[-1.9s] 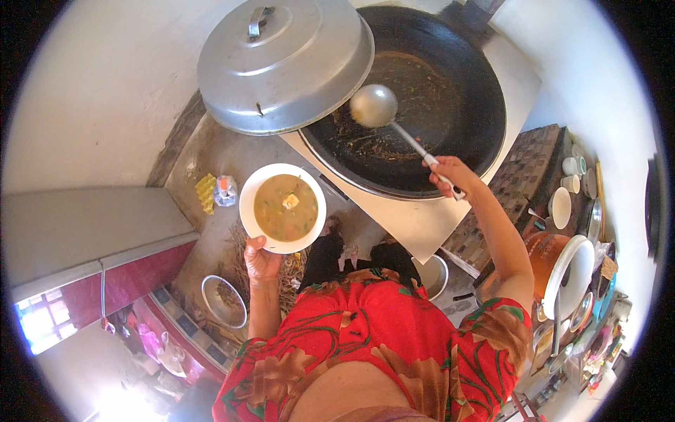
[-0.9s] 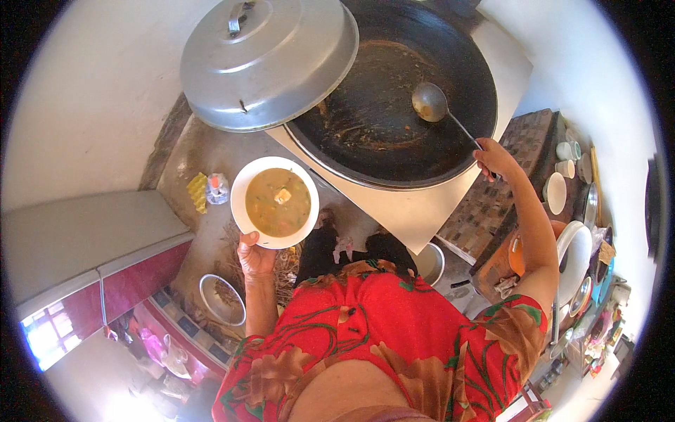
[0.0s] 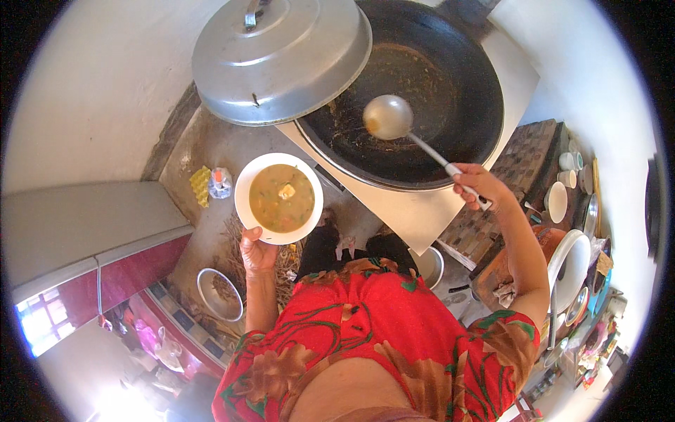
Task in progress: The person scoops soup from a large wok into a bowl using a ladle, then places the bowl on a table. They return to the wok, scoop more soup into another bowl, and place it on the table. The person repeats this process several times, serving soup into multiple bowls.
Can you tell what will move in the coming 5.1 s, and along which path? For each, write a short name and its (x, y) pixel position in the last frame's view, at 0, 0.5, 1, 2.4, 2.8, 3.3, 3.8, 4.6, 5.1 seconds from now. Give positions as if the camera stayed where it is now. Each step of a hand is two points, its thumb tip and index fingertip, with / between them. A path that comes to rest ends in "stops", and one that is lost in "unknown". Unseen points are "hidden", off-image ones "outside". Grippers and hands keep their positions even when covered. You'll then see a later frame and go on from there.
metal ladle with white handle: (410, 136) (409, 140) (421, 101) (435, 109) (386, 139) (442, 131) (395, 128) (381, 112) (428, 111)
left hand: (260, 230)/(258, 201) (263, 231)/(262, 201) (264, 223)/(263, 195) (246, 231)/(250, 204) (257, 231)/(260, 205) (267, 226)/(270, 198) (267, 229)/(268, 200) (264, 230)/(267, 201) (267, 234)/(269, 208)
right hand: (456, 177)/(449, 172) (437, 183)/(436, 176) (444, 144)/(440, 139) (449, 148)/(450, 134) (426, 187)/(421, 169) (464, 178)/(462, 162) (417, 170)/(413, 159) (404, 159)/(404, 139) (442, 149)/(440, 136)

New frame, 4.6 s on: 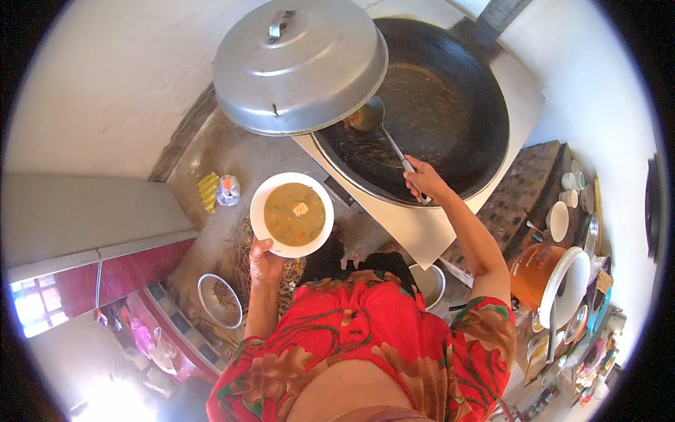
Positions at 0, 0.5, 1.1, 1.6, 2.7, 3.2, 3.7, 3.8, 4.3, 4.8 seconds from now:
white bowl of soup: (292, 214) (295, 218) (300, 220) (315, 201) (354, 127) (358, 111) (363, 115) (361, 115) (366, 115) (367, 120)
metal ladle with white handle: (383, 130) (429, 129) (392, 143) (390, 164) (450, 99) (439, 116) (451, 120) (460, 112) (456, 127) (440, 133)
left hand: (270, 242)/(272, 215) (273, 246)/(274, 221) (278, 247)/(279, 221) (291, 225)/(291, 201) (330, 147)/(330, 133) (333, 132)/(334, 116) (338, 134)/(339, 119) (337, 134)/(337, 119) (341, 134)/(342, 118) (342, 138)/(346, 117)
right hand: (405, 175)/(405, 156) (442, 165)/(439, 153) (423, 182)/(421, 165) (445, 230)/(438, 199) (480, 231)/(489, 198) (474, 236)/(480, 209) (472, 242)/(481, 213) (471, 241)/(482, 211) (469, 241)/(478, 214) (463, 243)/(472, 217)

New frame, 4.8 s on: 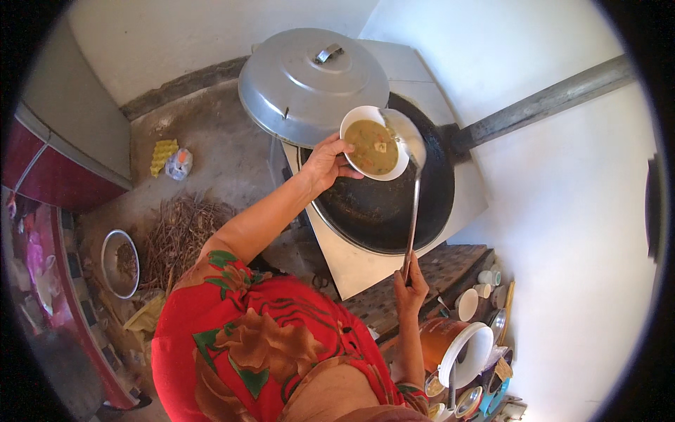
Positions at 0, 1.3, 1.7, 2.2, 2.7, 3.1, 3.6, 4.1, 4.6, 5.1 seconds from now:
white bowl of soup: (373, 145) (351, 160) (300, 171) (304, 178) (316, 193) (360, 243) (364, 262) (362, 242) (362, 244) (361, 239)
metal ladle with white handle: (418, 176) (415, 193) (367, 207) (366, 212) (358, 197) (374, 170) stops
long-handled metal water dipper: (455, 367) (455, 367) (455, 367) (455, 367) (455, 367) (455, 367) (455, 367) (456, 347) (462, 340) (459, 341)
left hand: (352, 146)/(357, 136) (322, 166)/(328, 157) (270, 180)/(277, 167) (272, 182)/(280, 171) (291, 187)/(300, 178) (344, 230)/(350, 226) (351, 248)/(356, 243) (349, 228)/(354, 223) stops
right hand: (399, 273)/(414, 252) (396, 265)/(397, 245) (366, 235)/(366, 233) (363, 228)/(361, 229) (347, 227)/(352, 227) (391, 290)/(374, 273) (435, 391)/(446, 373) (453, 399)/(457, 387) (460, 367)/(460, 359) (459, 354)/(455, 355)

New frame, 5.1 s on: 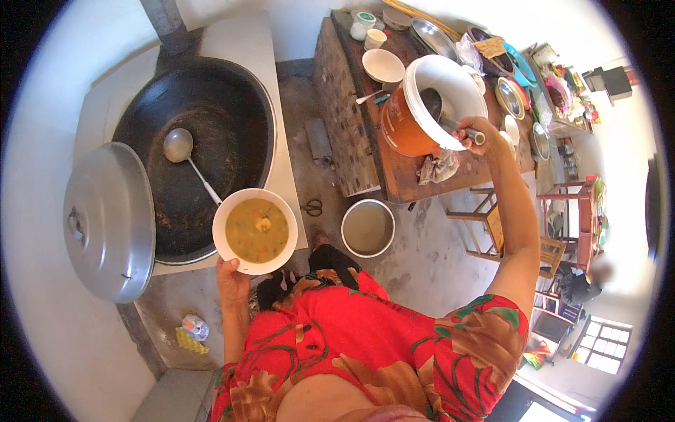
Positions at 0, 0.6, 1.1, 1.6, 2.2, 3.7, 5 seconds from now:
white bowl of soup: (255, 231) (253, 232) (250, 239) (245, 256) (229, 279) (238, 257) (244, 259)
long-handled metal water dipper: (443, 119) (455, 133) (467, 106) (286, 141) (191, 202) (382, 120) (447, 144)
left hand: (237, 262)/(235, 235) (235, 264)/(234, 239) (234, 270)/(232, 246) (235, 289)/(228, 264) (227, 311)/(219, 290) (227, 289)/(222, 263) (233, 292)/(229, 267)
right hand: (461, 123)/(460, 127) (490, 146)/(476, 139) (523, 144)/(500, 114) (441, 135)/(400, 92) (284, 188)/(256, 145) (477, 188)/(458, 129) (464, 124)/(462, 129)

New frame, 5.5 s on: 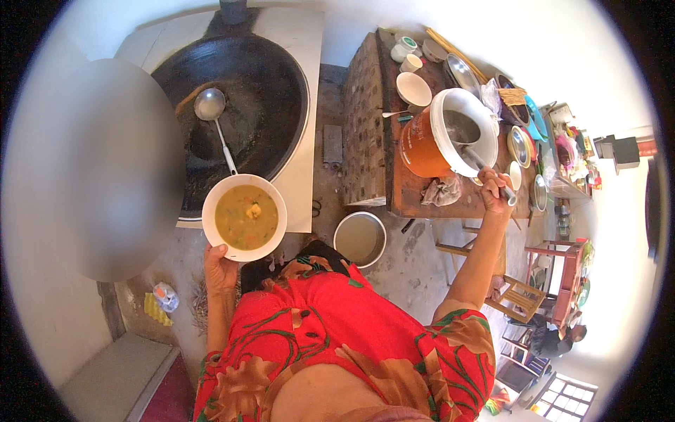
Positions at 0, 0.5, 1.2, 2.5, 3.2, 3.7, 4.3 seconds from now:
white bowl of soup: (245, 217) (241, 224) (238, 236) (265, 227) (276, 225) (284, 223) (304, 206)
long-handled metal water dipper: (467, 151) (469, 107) (287, 107) (517, 147) (479, 162) (472, 160) (467, 156)
left hand: (223, 248)/(225, 225) (222, 254)/(223, 231) (226, 269)/(221, 248) (244, 254)/(245, 232) unknown
right hand: (503, 176)/(497, 174) (518, 170)/(496, 137) (321, 147)/(310, 111) (524, 202)/(522, 190) (511, 172)/(499, 168) (499, 163)/(485, 159) (478, 216)/(458, 204)

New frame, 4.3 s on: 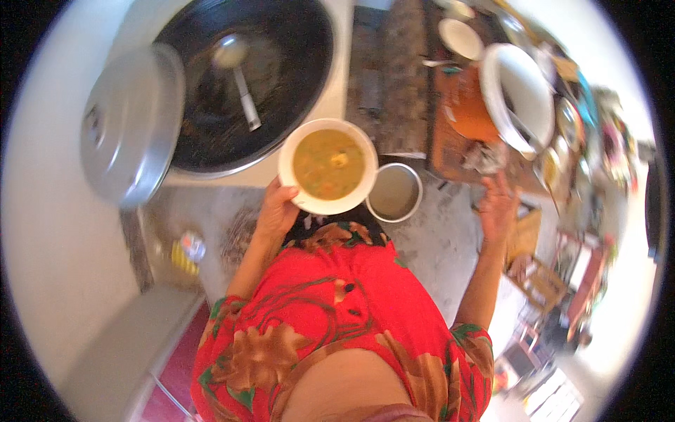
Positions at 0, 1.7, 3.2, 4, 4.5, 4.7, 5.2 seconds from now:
white bowl of soup: (328, 166) (451, 219) (537, 171) (542, 117) (534, 108) (530, 106) (528, 105)
left hand: (298, 188)/(304, 163) (432, 220)/(435, 206) (531, 176)/(530, 164) (537, 119)/(536, 116) (531, 112)/(528, 107) (527, 109)/(524, 105) (525, 108)/(516, 106)
right hand: (521, 190)/(501, 172) (454, 280)/(442, 275) (494, 284)/(483, 281) (495, 279)/(485, 278) (478, 283)/(470, 281) (483, 281)/(474, 280) (509, 256)/(502, 253)

